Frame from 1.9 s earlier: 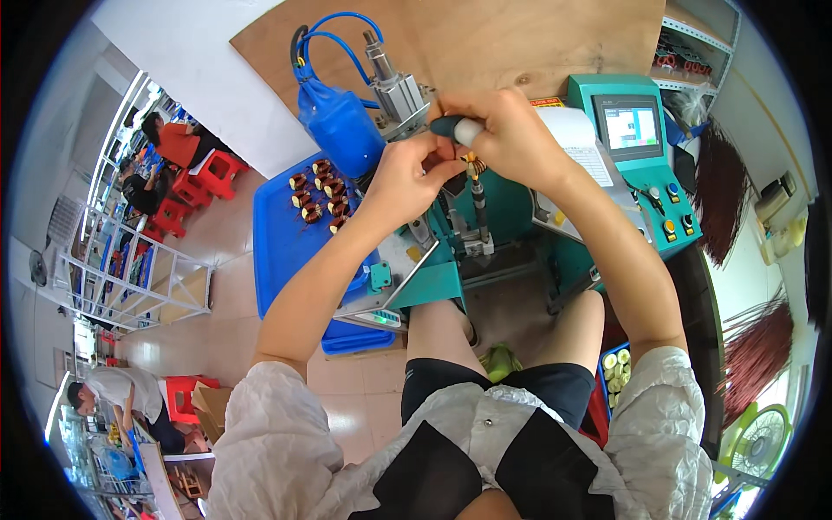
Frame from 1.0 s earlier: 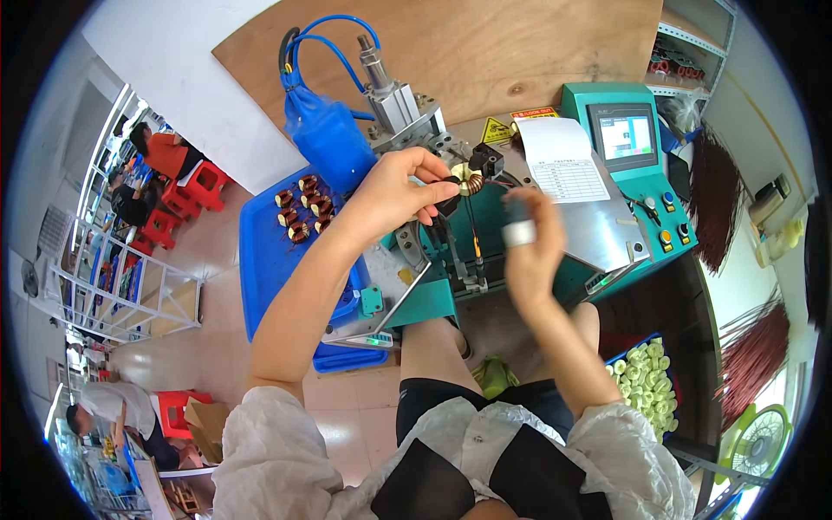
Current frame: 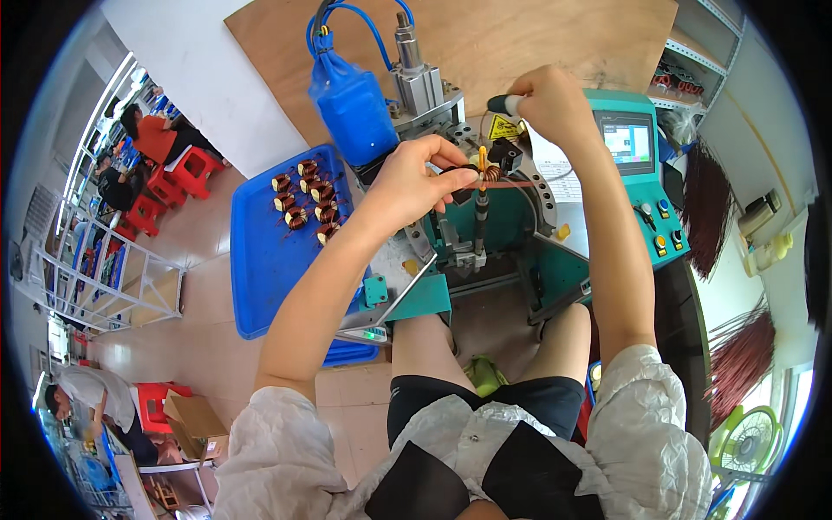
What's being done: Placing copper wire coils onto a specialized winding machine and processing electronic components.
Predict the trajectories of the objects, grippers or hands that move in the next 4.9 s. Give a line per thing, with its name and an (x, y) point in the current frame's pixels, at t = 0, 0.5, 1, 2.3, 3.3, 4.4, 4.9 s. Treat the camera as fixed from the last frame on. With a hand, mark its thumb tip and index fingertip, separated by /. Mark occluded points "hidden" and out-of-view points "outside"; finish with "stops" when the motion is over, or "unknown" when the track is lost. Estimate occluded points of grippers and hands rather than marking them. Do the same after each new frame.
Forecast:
copper wire strand: (504, 185) (478, 227) (474, 143) (493, 187) (476, 146) (493, 194) (476, 159)
left hand: (472, 176)/(461, 169) (456, 186)/(445, 162) (463, 222)/(468, 211) (481, 232)/(496, 231) (480, 229)/(484, 218) (485, 228)/(483, 212) (462, 176)/(469, 169)
right hand: (520, 97)/(517, 91) (477, 296)/(475, 261) (505, 121)/(502, 117) (507, 211)/(500, 184) (494, 116)/(490, 112) (538, 203)/(528, 175) (498, 143)/(480, 125)

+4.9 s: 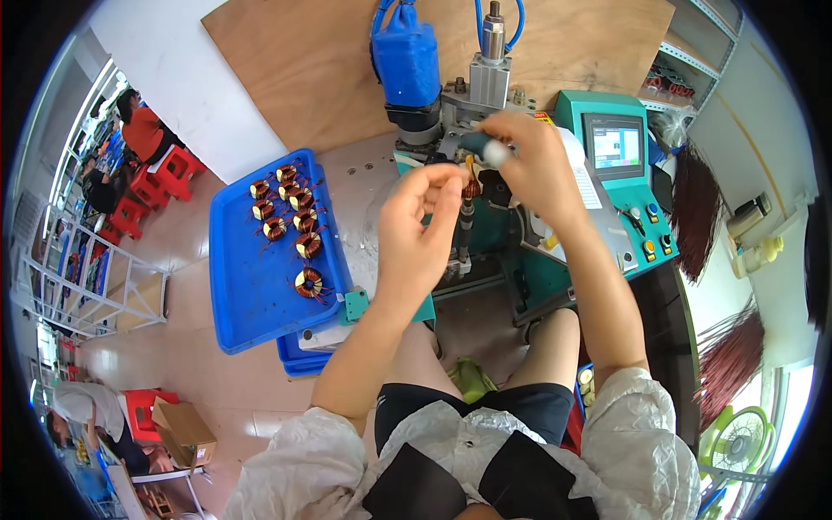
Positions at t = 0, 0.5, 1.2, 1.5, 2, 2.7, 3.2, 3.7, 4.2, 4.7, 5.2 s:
cream ring core with copper windings: (471, 186) (471, 186) (471, 186) (471, 186) (444, 201) (504, 174) (470, 167) (462, 177) (463, 176) (457, 178) (442, 182)
copper wire strand: (469, 166) (483, 211) (475, 210) hidden hidden hidden hidden hidden hidden hidden hidden
left hand: (454, 185)/(461, 178) (469, 205)/(465, 191) (465, 211)/(462, 211) (448, 200)/(458, 148) (427, 215)/(459, 193) (503, 193)/(511, 147) (480, 180)/(484, 157) (461, 209)/(474, 163) (468, 206)/(484, 171) (464, 207)/(479, 175) (446, 201)/(467, 172)
right hand: (493, 149)/(475, 130) (542, 222)/(535, 200) (662, 237)/(667, 227) (664, 240)/(666, 232) (666, 241)/(668, 221) (533, 160)/(516, 150) (502, 156)/(490, 147) (493, 178)/(484, 170) (528, 182)/(516, 164) (667, 230)/(671, 232) (657, 277)/(661, 264)

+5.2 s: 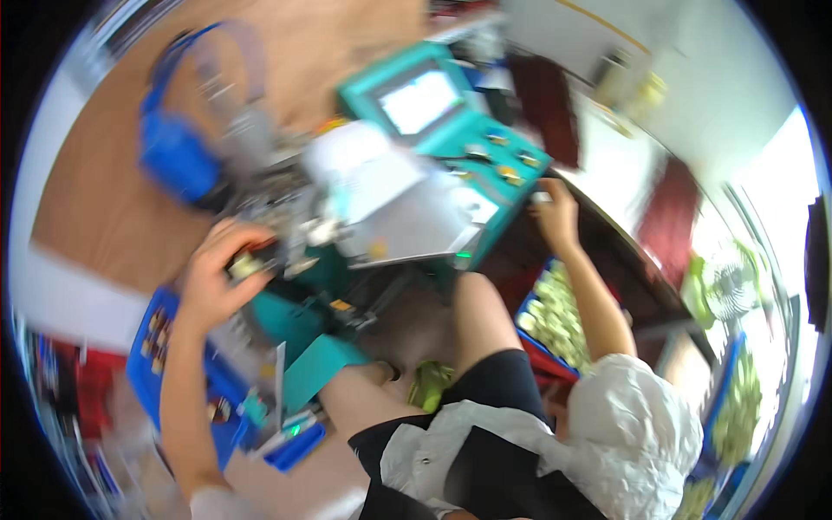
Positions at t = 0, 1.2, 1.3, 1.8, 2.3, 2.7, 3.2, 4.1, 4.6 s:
copper wire strand: hidden (648, 198) (644, 202) (483, 276) (289, 276) (195, 137) (183, 160) (294, 276) (231, 211)
left hand: (261, 279)/(264, 240) (377, 385)/(378, 359) (371, 387)/(371, 362) (417, 345)/(410, 307) (255, 259)/(252, 231) (232, 191)/(232, 190) (232, 199)/(232, 202) (317, 297)/(316, 288) (213, 189)/(200, 205)
right hand: (544, 194)/(541, 180) (621, 223)/(614, 215) (626, 228)/(619, 224) (470, 307)/(448, 315) (335, 294)/(314, 287) (273, 234)/(252, 228) (299, 252)/(269, 234) (308, 263)/(270, 248) (315, 262)/(272, 246)

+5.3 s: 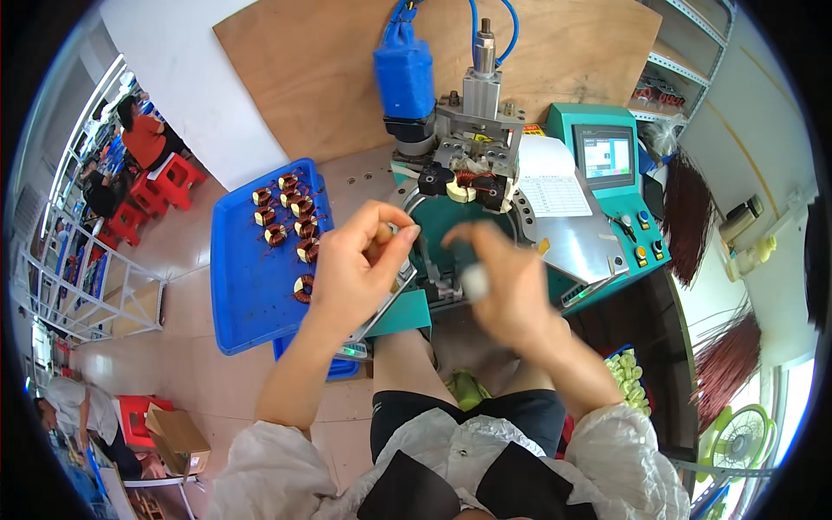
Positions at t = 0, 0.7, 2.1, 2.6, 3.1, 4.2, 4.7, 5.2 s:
copper wire strand: (422, 224) (460, 233) (495, 185) (485, 153) (472, 220) (470, 213) (480, 170) hidden
left hand: (410, 235)/(402, 232) (462, 236)/(473, 236) (465, 235)/(460, 216) (462, 235)/(478, 228) (468, 241)/(476, 237) (454, 244)/(468, 224) (475, 260)/(475, 235) (461, 222)/(454, 222)
right hand: (466, 268)/(455, 235) (442, 316)/(436, 288) (524, 195)/(515, 179) (496, 132)/(499, 134) (454, 303)/(451, 271) (450, 265)/(453, 245) (496, 149)/(486, 141) (591, 273)/(589, 252)

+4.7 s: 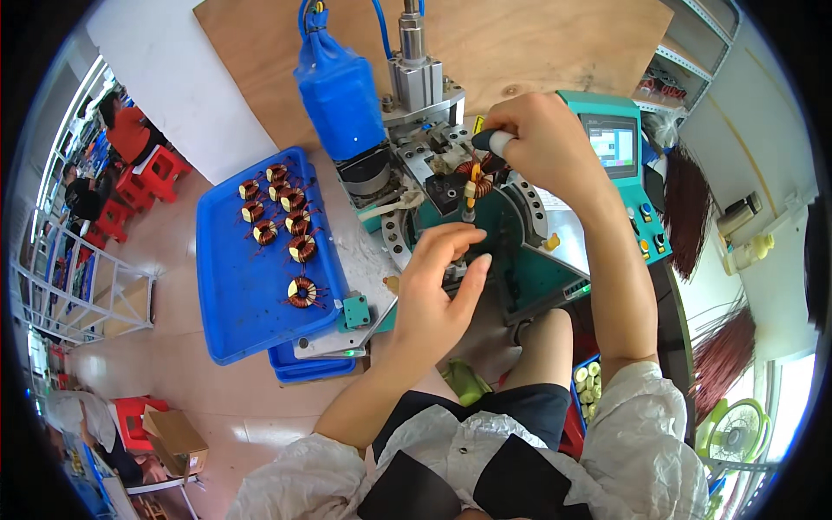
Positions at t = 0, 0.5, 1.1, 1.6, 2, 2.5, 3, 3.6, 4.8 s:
copper wire strand: hidden hidden (717, 304) (720, 304) (659, 223) (502, 55) (525, 139) (560, 68) (470, 204)
left hand: (481, 260)/(481, 233) (461, 216)/(453, 216) (398, 209)/(388, 183) (386, 251)/(386, 231) (462, 239)/(464, 217) (523, 127)/(518, 117) (524, 146)/(512, 143) (523, 151)/(507, 151) (477, 215)/(483, 218)
right hand: (502, 138)/(490, 129) (595, 266)/(593, 245) (691, 275)/(693, 280) (693, 288)/(689, 282) (586, 255)/(586, 252) (521, 177)/(507, 151) (524, 185)/(505, 157) (519, 186)/(501, 159) (512, 214)/(499, 180)

